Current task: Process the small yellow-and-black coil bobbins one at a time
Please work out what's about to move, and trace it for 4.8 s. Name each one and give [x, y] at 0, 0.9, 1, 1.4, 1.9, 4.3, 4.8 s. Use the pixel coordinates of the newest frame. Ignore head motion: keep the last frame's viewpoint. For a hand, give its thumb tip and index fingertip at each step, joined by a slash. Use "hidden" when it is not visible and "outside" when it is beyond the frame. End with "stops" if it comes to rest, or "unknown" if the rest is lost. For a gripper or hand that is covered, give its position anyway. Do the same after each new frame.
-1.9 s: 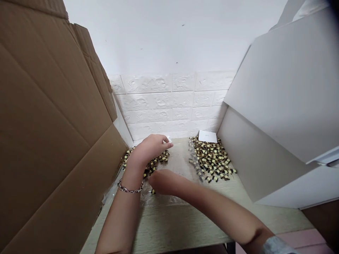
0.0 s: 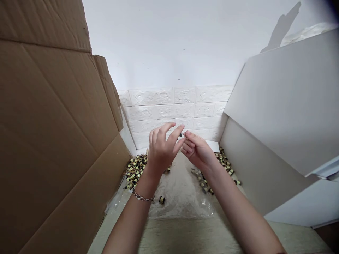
left hand: [182, 139]/[182, 126] [182, 138]/[179, 127] [183, 139]/[180, 131] [185, 141]/[182, 135] [183, 139]/[181, 132] [187, 143]/[183, 136] [186, 144]/[183, 136]

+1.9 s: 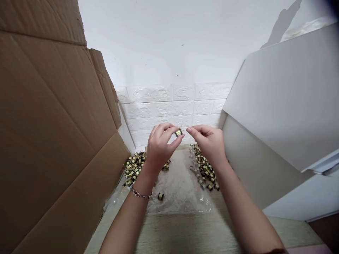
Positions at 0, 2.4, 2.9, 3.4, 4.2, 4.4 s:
yellow-and-black coil bobbin: [179, 133] [180, 136] [180, 136] [173, 131] stops
left hand: [182, 136]/[180, 129] [185, 140]/[182, 133] [185, 141]/[181, 133] [177, 134]/[175, 127] [175, 133]/[173, 128] [173, 133]/[173, 128]

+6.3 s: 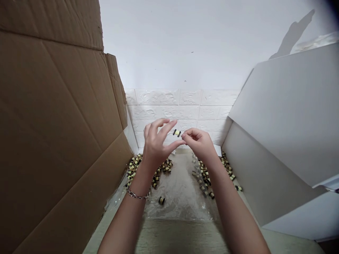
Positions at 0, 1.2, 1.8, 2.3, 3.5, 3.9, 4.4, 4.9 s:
left hand: [182, 139]/[176, 124] [185, 142]/[183, 136] [181, 136]/[177, 130] [181, 136]/[177, 131] [183, 138]/[179, 132] [183, 140]/[180, 134] stops
right hand: [183, 135]/[183, 139] [188, 135]/[186, 138] [185, 136]/[187, 136] [185, 135]/[183, 139] [190, 131]/[186, 134] [190, 132]/[187, 135] [188, 136]/[187, 140] [191, 136]/[191, 140]

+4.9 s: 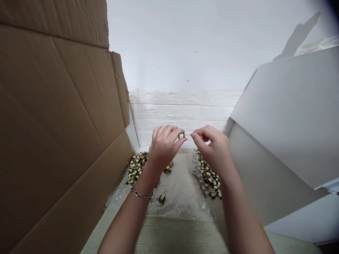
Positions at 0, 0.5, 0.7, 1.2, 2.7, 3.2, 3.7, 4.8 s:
right hand: [193, 135]/[193, 139] [190, 134]/[189, 133] [190, 134]/[187, 136] [193, 131]/[191, 137] [194, 132]/[192, 138] [190, 133]/[192, 139] [190, 131]/[189, 134] [191, 134]/[188, 137]

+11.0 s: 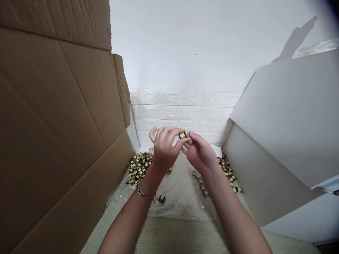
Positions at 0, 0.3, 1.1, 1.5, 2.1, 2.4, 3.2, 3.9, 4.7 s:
yellow-and-black coil bobbin: [183, 135] [183, 135] [183, 136] [185, 137] [189, 137] [184, 135] [187, 138] [189, 157] [200, 163]
left hand: [187, 136]/[184, 133] [187, 136]/[184, 134] [188, 136]/[185, 133] [191, 138]/[187, 135] [193, 139]/[192, 136] [187, 138]/[183, 124] [191, 143]/[185, 126] [174, 140]/[178, 144] [167, 155]/[171, 164]
right hand: [190, 132]/[191, 135] [187, 133]/[188, 135] [196, 128]/[191, 132] [194, 130]/[192, 137] [191, 129]/[186, 134] [199, 128]/[190, 125] [190, 139]/[187, 135] [191, 152]/[186, 157] [200, 158]/[196, 164]

